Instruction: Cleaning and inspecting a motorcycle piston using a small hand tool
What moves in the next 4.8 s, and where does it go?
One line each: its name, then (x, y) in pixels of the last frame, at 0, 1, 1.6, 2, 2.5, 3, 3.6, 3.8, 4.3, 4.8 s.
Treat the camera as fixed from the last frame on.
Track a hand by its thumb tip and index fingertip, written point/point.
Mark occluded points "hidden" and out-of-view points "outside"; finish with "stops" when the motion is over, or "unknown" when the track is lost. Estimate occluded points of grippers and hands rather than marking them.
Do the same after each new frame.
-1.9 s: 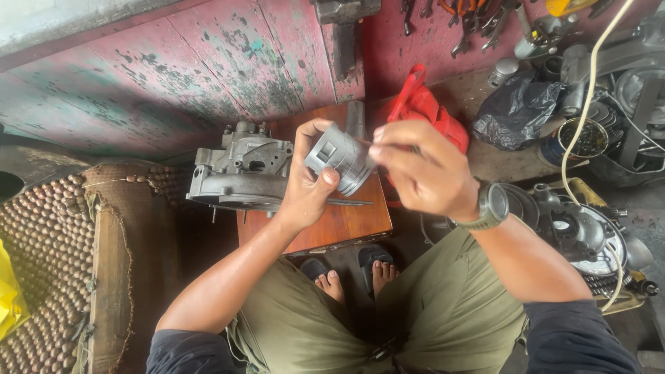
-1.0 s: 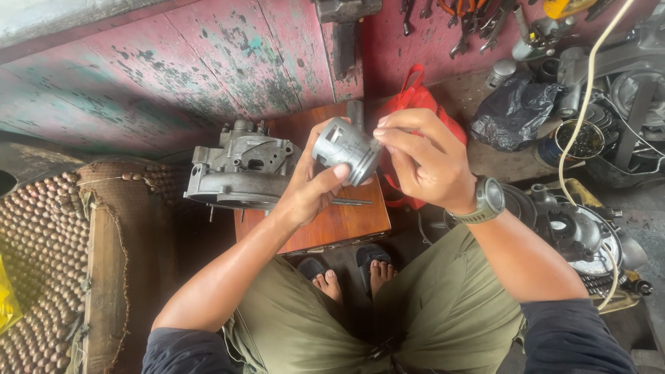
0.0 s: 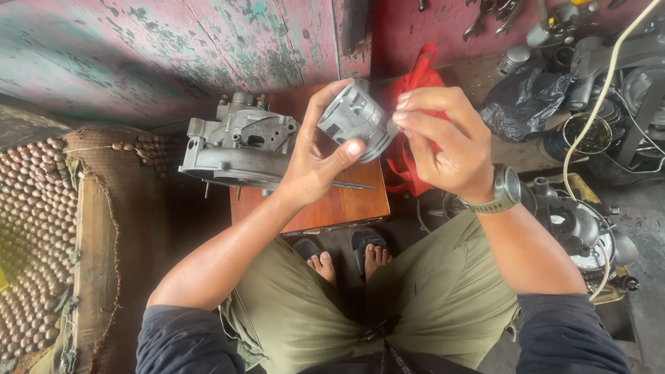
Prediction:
silver motorcycle piston: (359, 122) (354, 124) (354, 125) (352, 128) (358, 136) (358, 137) (360, 137) (361, 134) (360, 129) (361, 128)
thin red-handled screwdriver: (415, 81) (426, 71) (425, 75) (446, 72) (436, 77) (433, 76) (445, 74) (451, 71) (443, 67) (429, 84)
left hand: (364, 146)/(349, 82) (358, 140)/(348, 77) (361, 146)/(352, 95) (357, 148)/(340, 75) (371, 164)/(360, 88) (372, 158)/(364, 90) (356, 150)/(361, 95) (364, 154)/(364, 86) (364, 149)/(360, 86) (358, 145)/(358, 84)
right hand: (403, 118)/(393, 119) (402, 118)/(386, 128) (402, 122)/(385, 131) (398, 134)/(381, 141) (405, 126)/(389, 130) (403, 133)/(388, 133) (407, 126)/(389, 132) (409, 131)/(389, 139) (408, 141)/(390, 143) (407, 142)/(385, 146)

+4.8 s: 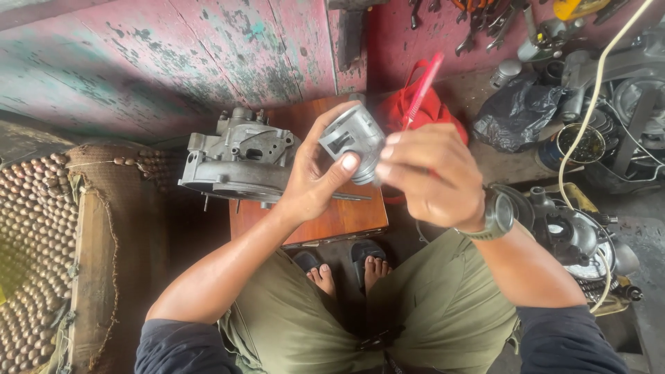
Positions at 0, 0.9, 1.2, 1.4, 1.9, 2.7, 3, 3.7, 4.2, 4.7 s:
thin red-handled screwdriver: (417, 101) (413, 94) (409, 96) (426, 86) (414, 93) (415, 96) (425, 88) (409, 106) (413, 103) (407, 99)
small gray piece of sandpaper: hidden (384, 154) (388, 148) (382, 170) (380, 175) (384, 162) (384, 161) (389, 157) (390, 149) (394, 146)
left hand: (352, 159)/(351, 100) (346, 156)/(346, 94) (343, 156)/(347, 98) (340, 155)/(346, 96) (339, 153)/(347, 96) (337, 152)/(344, 93) (338, 152)/(344, 94) (334, 152)/(339, 92) stops
right hand: (398, 156)/(377, 160) (400, 134)/(385, 141) (399, 134)/(385, 140) (398, 141)/(382, 151) (396, 149)/(379, 159) (396, 139)/(388, 146) (395, 140)/(390, 147) (397, 139)/(388, 144) (397, 142)/(393, 149) (399, 137)/(392, 144)

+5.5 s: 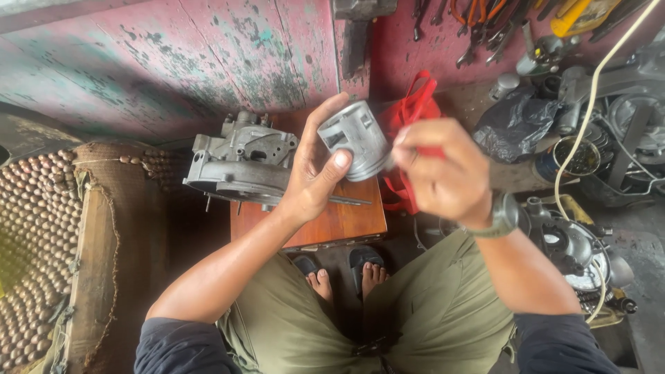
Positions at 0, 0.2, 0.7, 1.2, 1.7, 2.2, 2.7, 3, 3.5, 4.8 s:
thin red-handled screwdriver: (418, 108) (422, 103) (421, 103) (410, 103) (405, 101) (408, 105) (412, 106) (412, 103) (420, 97) (433, 97)
small gray piece of sandpaper: (390, 162) (394, 156) (392, 156) (394, 151) (393, 152) (390, 152) (384, 158) (388, 147) (385, 149) hidden
left hand: (342, 154)/(339, 95) (344, 155)/(342, 96) (347, 156)/(344, 98) (341, 150)/(340, 95) (347, 153)/(339, 94) (349, 155)/(337, 96) (350, 152)/(337, 97) (353, 153)/(338, 98) (353, 151)/(336, 97) (358, 149)/(339, 95)
right hand: (395, 151)/(388, 155) (397, 145)/(390, 148) (399, 142)/(391, 146) (406, 141)/(396, 139) (403, 139)/(394, 139) (403, 138)/(388, 140) (400, 141)/(384, 144) (402, 134)/(387, 135) (398, 135)/(383, 137) (396, 141)/(378, 151)

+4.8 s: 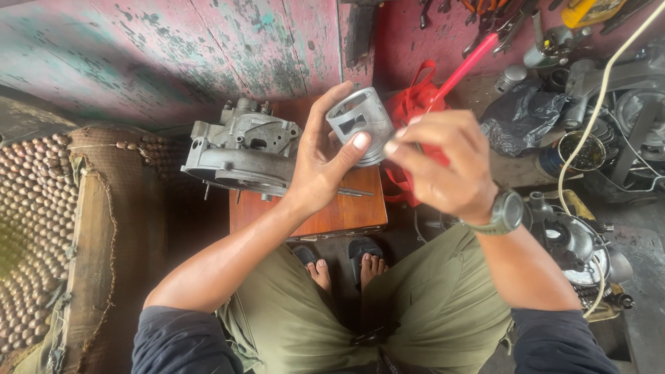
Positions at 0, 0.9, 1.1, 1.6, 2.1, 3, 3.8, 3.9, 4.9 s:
silver motorcycle piston: (362, 126) (365, 128) (365, 129) (364, 132) (365, 136) (370, 137) (367, 159) stops
thin red-handled screwdriver: (447, 87) (422, 92) (427, 86) (427, 89) (429, 91) (424, 142) (423, 94) stops
small gray piece of sandpaper: hidden (399, 143) (402, 141) (401, 144) (399, 148) (420, 126) hidden hidden hidden
left hand: (366, 141)/(347, 84) (359, 142)/(352, 83) (357, 144)/(352, 84) (353, 145)/(353, 86) (347, 146)/(351, 83) (366, 162)/(369, 96) (373, 193)/(376, 127) (372, 196)/(377, 131) (371, 196)/(375, 135)
right hand: (406, 133)/(387, 143) (413, 131)/(394, 139) (415, 130)/(397, 138) (414, 132)/(399, 139) (415, 131)/(398, 137) (429, 127)/(421, 114) (406, 139)/(395, 138) (404, 147)/(391, 150) (399, 158)/(390, 153)

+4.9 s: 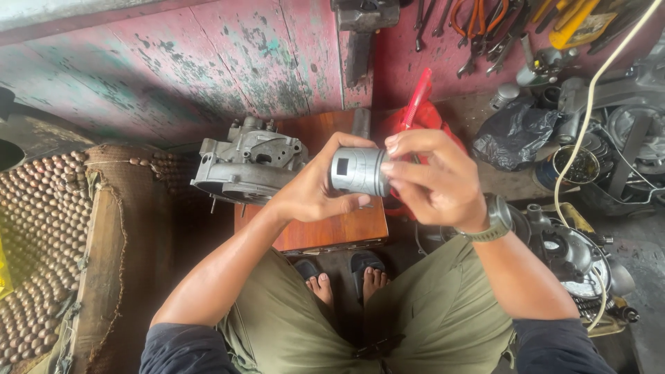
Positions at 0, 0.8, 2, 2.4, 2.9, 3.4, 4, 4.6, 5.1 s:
silver motorcycle piston: (359, 170) (352, 168) (355, 174) (354, 176) (357, 177) (358, 175) (357, 176) (355, 177) (345, 173)
thin red-handled screwdriver: (412, 108) (411, 113) (415, 120) (408, 117) (407, 122) (410, 120) (426, 179) (427, 170) (422, 168)
left hand: (367, 204)/(370, 147) (362, 162)/(360, 147) (367, 170)/(366, 153) (368, 177)/(365, 157) (368, 182)/(368, 159) (365, 179)/(366, 158) (362, 183)/(363, 160) (354, 180)/(358, 159) (339, 172)/(346, 153)
right hand: (392, 168)/(383, 164) (380, 177)/(380, 163) (389, 171)/(387, 161) (387, 178)/(384, 167) (390, 177)/(386, 166) (394, 173)/(389, 159) (399, 166)/(389, 156) (397, 160)/(389, 154) (391, 163)/(385, 155)

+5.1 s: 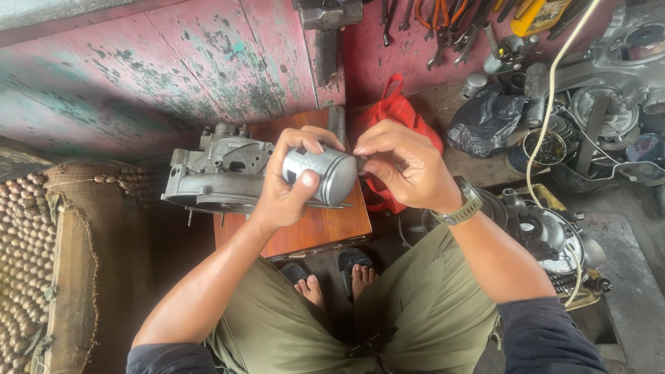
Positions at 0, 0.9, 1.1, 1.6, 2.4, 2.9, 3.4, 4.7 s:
silver motorcycle piston: (320, 175) (328, 176) (330, 179) (332, 178) (331, 171) (334, 170) (338, 166) (331, 159)
thin red-handled screwdriver: (398, 164) (402, 161) (406, 162) (404, 161) (375, 115) (374, 119) (380, 117) (394, 111)
left hand: (314, 175)/(320, 154) (322, 180)/(326, 157) (329, 183)/(331, 160) (336, 181)/(336, 160) (336, 172)/(337, 152) (335, 178)/(336, 139) (330, 173)/(339, 133) (329, 152)/(333, 110)
right hand: (367, 161)/(360, 153) (371, 158)/(362, 151) (372, 159)/(364, 150) (372, 157)/(364, 150) (363, 166)/(356, 168) (370, 161)/(358, 163) (371, 157)/(360, 155) (363, 163)/(349, 168)

